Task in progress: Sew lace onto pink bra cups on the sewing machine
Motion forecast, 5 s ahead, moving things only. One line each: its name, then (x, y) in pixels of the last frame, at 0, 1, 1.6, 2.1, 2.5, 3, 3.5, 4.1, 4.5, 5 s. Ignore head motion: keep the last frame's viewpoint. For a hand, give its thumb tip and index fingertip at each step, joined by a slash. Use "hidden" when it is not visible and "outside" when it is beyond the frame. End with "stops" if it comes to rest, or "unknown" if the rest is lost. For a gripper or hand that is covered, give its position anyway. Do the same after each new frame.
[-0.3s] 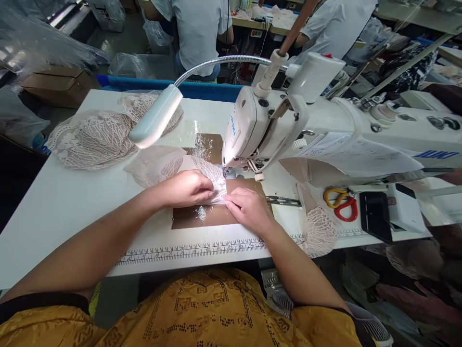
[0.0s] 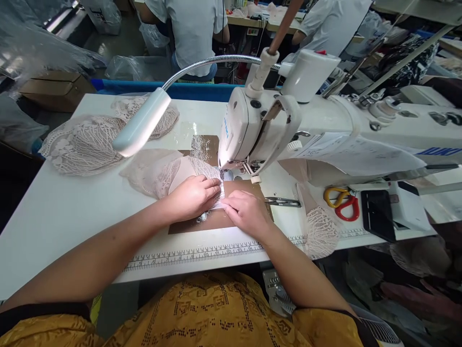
pink bra cup with lace: (202, 178) (199, 165) (195, 164) (199, 228) (195, 227) (195, 239) (192, 239) (192, 239) (191, 243) (192, 246)
small metal thread snips: (283, 201) (283, 201) (283, 201) (276, 202) (275, 196) (223, 204) (218, 203) (213, 201) (205, 204) (213, 203)
left hand: (218, 198)/(221, 192) (210, 185)/(217, 178) (209, 184)/(211, 171) (197, 246)/(214, 227) (208, 203)/(209, 184) (210, 211)/(208, 209) (210, 208)/(209, 209) (210, 210)/(208, 212) (211, 214)/(202, 219) (205, 219)/(214, 212)
right hand: (224, 203)/(221, 207) (222, 196)/(219, 188) (225, 198)/(220, 186) (287, 208)/(275, 198) (280, 200)/(274, 196) (214, 205)/(219, 210) unknown

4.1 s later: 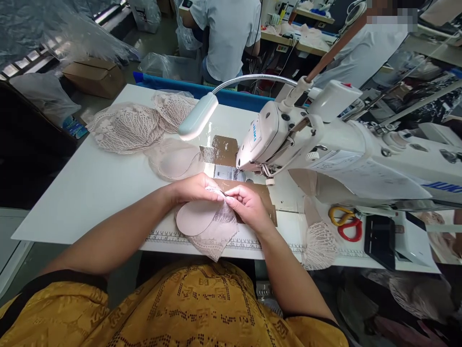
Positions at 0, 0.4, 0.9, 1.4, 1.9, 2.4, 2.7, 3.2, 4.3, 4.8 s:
pink bra cup with lace: (206, 223) (205, 226) (204, 230) (219, 229) (214, 234) (202, 234) (202, 240) (200, 242) (253, 246) (242, 238)
pink bra cup with lace: (175, 159) (175, 159) (175, 159) (175, 159) (175, 159) (175, 159) (175, 159) (175, 159) (191, 206) (190, 211)
small metal thread snips: (228, 195) (221, 196) (227, 196) (245, 196) (239, 202) (253, 195) (223, 206) (209, 208) (257, 204) (223, 189)
left hand: (225, 201)/(222, 203) (226, 204)/(215, 208) (219, 208)/(226, 205) (193, 204)/(196, 200) (216, 202)/(209, 202) (209, 213)/(211, 215) (217, 217)/(213, 223) (214, 218)/(201, 221) (209, 182)/(205, 183) (212, 196)/(215, 185)
right hand: (225, 199)/(223, 197) (222, 203)/(222, 199) (221, 200)/(220, 192) (237, 206)/(240, 206) (235, 205)/(229, 203) (245, 195)/(242, 186) (220, 211)/(215, 205) (212, 212)/(208, 210) (249, 207)/(245, 204) (214, 193)/(214, 195)

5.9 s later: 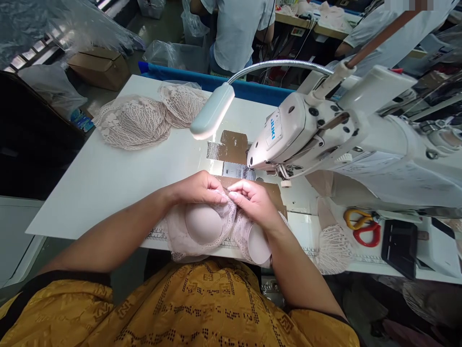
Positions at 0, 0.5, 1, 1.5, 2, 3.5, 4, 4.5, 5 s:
pink bra cup with lace: (203, 224) (193, 212) (202, 216) (201, 216) (201, 223) (238, 190) (240, 183) (235, 175) (232, 171)
small metal thread snips: (232, 192) (227, 193) (238, 186) (225, 191) (222, 191) (246, 195) stops
left hand: (228, 201)/(221, 204) (203, 190)/(200, 190) (224, 194)/(218, 195) (225, 195)/(221, 196) (228, 202)/(211, 201) (231, 193)/(242, 178) (228, 186)/(243, 174) (238, 191)/(244, 182) (237, 186)/(244, 179)
right hand: (229, 194)/(226, 191) (225, 196)/(230, 206) (229, 188)/(227, 187) (227, 196)/(223, 191) (224, 195)/(223, 195) (248, 195)/(240, 189) (250, 195)/(242, 182) (249, 196)/(241, 185) (253, 198)/(242, 186)

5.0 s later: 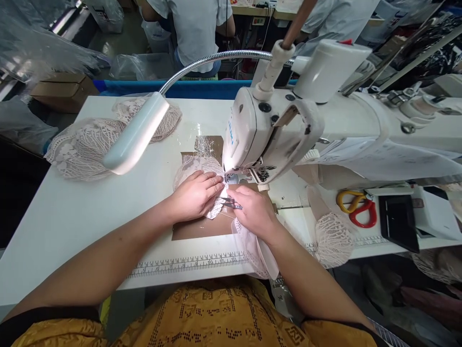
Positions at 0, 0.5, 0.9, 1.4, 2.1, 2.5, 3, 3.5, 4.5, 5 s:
pink bra cup with lace: (258, 253) (258, 253) (258, 253) (258, 253) (258, 253) (258, 253) (258, 253) (258, 253) (95, 178) hidden
pink bra cup with lace: (202, 185) (201, 181) (201, 178) (198, 176) (196, 174) (196, 174) (194, 172) (195, 177) (63, 178) (79, 148)
small metal thread snips: (230, 202) (229, 203) (228, 208) (232, 200) (230, 202) (229, 207) (230, 203) (257, 200) (114, 159) (263, 207)
left hand: (218, 195)/(225, 186) (214, 191)/(222, 179) (213, 196)/(225, 190) (216, 204)/(223, 200) (222, 204)/(228, 201) (222, 206)/(227, 201) (220, 202)/(225, 195) (205, 183)/(210, 176) (27, 184)/(30, 188) (97, 172)/(91, 146)
right hand: (238, 203)/(225, 193) (235, 203)/(224, 189) (234, 204)/(224, 195) (239, 201)/(227, 187) (240, 200)/(228, 189) (234, 204)/(224, 195) (238, 201)/(225, 188) (251, 195)/(247, 200) (137, 156)/(137, 162) (183, 170)/(169, 164)

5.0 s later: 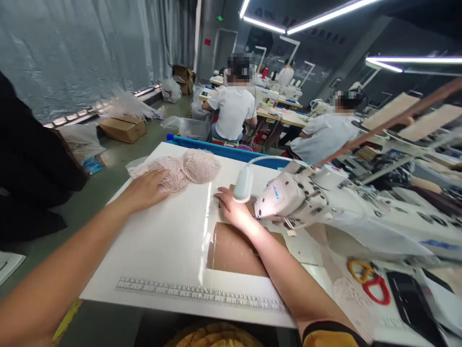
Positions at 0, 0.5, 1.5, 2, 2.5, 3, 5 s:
small metal thread snips: (289, 247) (349, 295) (287, 314) (240, 309) (266, 272) (339, 283) (339, 283)
pink lace mesh piece: (352, 304) (349, 318) (204, 316) (204, 325) (213, 324) (235, 342) (176, 231)
pink lace mesh piece: hidden hidden hidden hidden hidden (240, 247) (373, 333)
left hand: (167, 193)/(167, 175) (228, 262)/(233, 251) (226, 273)/(221, 268) (239, 318)/(229, 308) (239, 283)/(234, 273) (250, 284)/(243, 293) (180, 262)/(189, 242)
right hand: (223, 206)/(213, 199) (347, 293)/(342, 289) (292, 312)/(264, 297) (243, 307)/(241, 315) (267, 272)/(249, 262) (279, 296)/(274, 263) outside

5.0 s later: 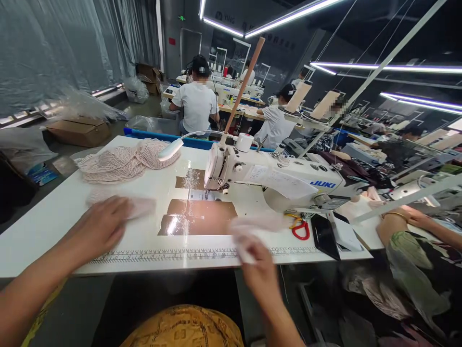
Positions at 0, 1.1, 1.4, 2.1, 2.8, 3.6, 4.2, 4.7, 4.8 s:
pink lace mesh piece: (124, 204) (116, 198) stops
pink lace mesh piece: (253, 231) (179, 263) (176, 252) (177, 254) (177, 241) (157, 257) (163, 255) (168, 253) (171, 250)
left hand: (130, 231)/(141, 214) (183, 245)/(187, 245) (170, 227)/(160, 247) (175, 236)/(169, 258) (178, 252)/(182, 236) (167, 265)/(178, 240) (165, 252)/(171, 245) (172, 243)/(172, 249) (173, 240)/(173, 247)
right hand: (237, 264)/(229, 261) (187, 250)/(190, 226) (197, 279)/(204, 282) (191, 250)/(187, 254) (191, 233)/(190, 244) (171, 251)/(174, 258) (168, 249)/(177, 253) (177, 246)/(181, 248) (182, 241)/(181, 235)

